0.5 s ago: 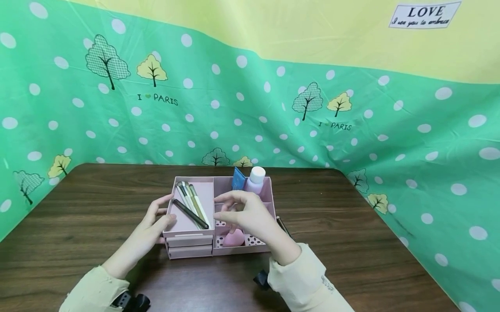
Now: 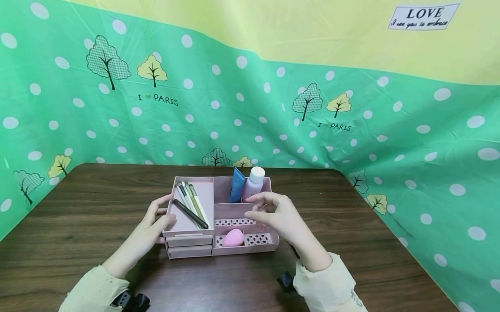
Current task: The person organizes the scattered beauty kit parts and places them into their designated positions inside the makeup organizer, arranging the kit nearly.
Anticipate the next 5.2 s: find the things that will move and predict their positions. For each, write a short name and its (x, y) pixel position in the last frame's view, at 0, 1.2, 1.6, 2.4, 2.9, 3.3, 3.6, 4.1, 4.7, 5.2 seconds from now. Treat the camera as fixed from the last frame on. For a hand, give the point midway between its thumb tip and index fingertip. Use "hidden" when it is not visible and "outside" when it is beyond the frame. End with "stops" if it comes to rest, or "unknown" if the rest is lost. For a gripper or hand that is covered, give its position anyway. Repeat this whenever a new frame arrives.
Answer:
slim black makeup brush: (288, 234) (288, 234) (288, 234) (288, 234) (287, 238) (289, 235) (287, 230) (284, 225) (277, 222) (272, 220)
right hand: (254, 210) (292, 208) (292, 213) (291, 225) (287, 229) (289, 225) (287, 219) (284, 213) (277, 210) (271, 209)

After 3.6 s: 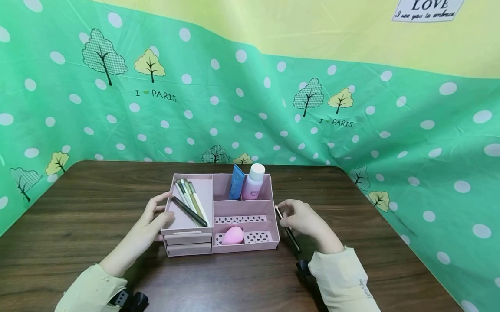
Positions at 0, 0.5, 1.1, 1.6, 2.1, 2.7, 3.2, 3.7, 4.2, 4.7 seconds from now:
slim black makeup brush: (287, 229) (284, 225) (277, 222) (271, 221) (262, 219) (247, 214) (238, 210) (227, 209) (210, 200) (198, 200)
right hand: (287, 217) (285, 211) (277, 208) (271, 207) (262, 205) (246, 202) (237, 200) (225, 200) (208, 192) (197, 189)

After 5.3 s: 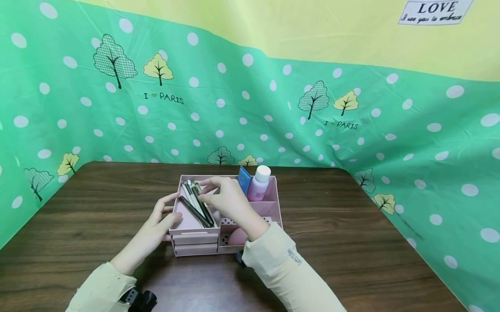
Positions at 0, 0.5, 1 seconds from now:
right hand: (206, 192) (225, 199) unknown

